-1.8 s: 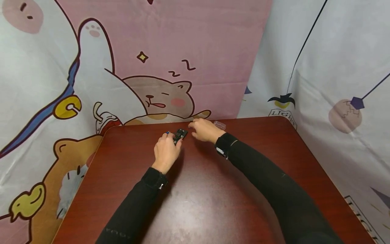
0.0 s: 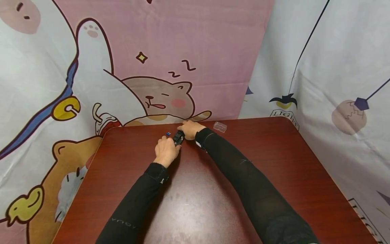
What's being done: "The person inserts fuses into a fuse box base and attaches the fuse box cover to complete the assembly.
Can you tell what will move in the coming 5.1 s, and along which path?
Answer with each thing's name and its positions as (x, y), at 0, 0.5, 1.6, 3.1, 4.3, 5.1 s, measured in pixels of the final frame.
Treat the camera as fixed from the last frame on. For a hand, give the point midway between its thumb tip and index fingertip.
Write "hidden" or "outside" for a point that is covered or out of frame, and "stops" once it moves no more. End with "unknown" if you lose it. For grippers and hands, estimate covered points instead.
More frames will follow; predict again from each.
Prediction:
black fuse box base: (179, 138) (180, 139) (195, 142) (202, 156) stops
left hand: (174, 147) (173, 146) (186, 145) (193, 159) stops
right hand: (180, 133) (183, 136) (200, 141) (208, 158) (216, 143) (224, 143)

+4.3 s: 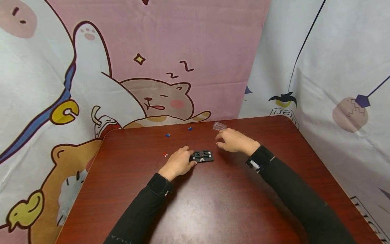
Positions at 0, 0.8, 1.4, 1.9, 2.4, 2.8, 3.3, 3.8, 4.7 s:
right hand: (216, 143) (224, 144) stops

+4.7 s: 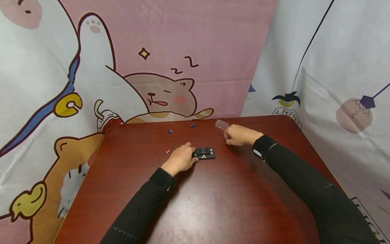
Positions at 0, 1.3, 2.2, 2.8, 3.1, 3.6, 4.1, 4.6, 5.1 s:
small red fuse: (226, 143) (209, 144) (206, 148) stops
right hand: (227, 142) (210, 146) (207, 148) stops

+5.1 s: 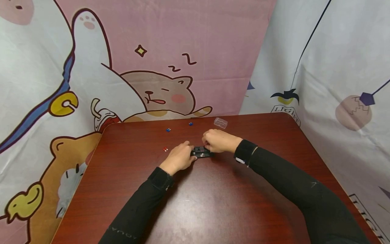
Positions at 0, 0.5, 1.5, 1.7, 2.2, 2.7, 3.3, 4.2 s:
left hand: (195, 156) (195, 155) (195, 155) (195, 155) (195, 155) (194, 156) (181, 151) (162, 146)

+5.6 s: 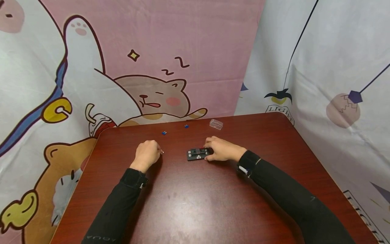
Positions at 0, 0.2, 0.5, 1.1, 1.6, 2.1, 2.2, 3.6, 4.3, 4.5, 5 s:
small red fuse: (162, 152) (162, 152) (163, 152) (167, 151) (174, 147) (185, 148) (187, 148) (194, 148) stops
left hand: (158, 151) (158, 151) (159, 151) (163, 151) (172, 148) (184, 149) (186, 148) (193, 148) stops

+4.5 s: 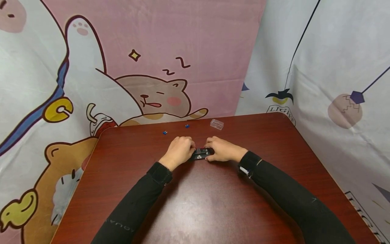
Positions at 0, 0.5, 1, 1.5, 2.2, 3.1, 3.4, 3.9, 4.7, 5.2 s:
left hand: (194, 150) (194, 149) (194, 150) (194, 150) (193, 150) (169, 137) (162, 133) (161, 134) (162, 135) (161, 137)

